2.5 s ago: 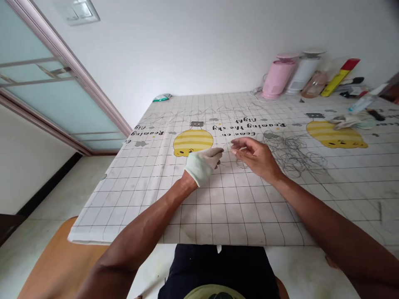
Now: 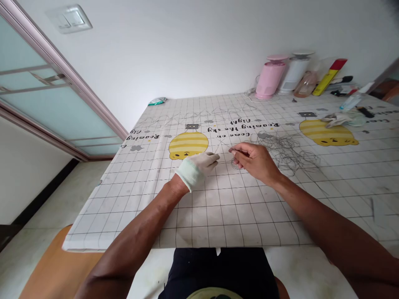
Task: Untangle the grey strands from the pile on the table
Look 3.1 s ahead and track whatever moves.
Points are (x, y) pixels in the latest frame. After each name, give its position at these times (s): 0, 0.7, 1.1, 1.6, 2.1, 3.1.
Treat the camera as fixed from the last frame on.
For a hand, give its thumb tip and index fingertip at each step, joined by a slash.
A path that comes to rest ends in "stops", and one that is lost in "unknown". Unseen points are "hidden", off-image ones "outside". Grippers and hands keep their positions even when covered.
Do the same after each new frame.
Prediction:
left hand: (215, 161)/(221, 160) (215, 161)/(214, 168) (212, 162)/(210, 171) (207, 149)/(209, 146) (220, 162)/(218, 161) (213, 164)/(218, 160)

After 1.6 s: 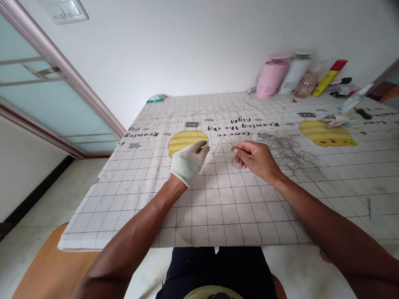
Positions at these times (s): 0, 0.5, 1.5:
left hand: (207, 148)/(210, 145) (221, 161)/(218, 160) (213, 163)/(218, 159)

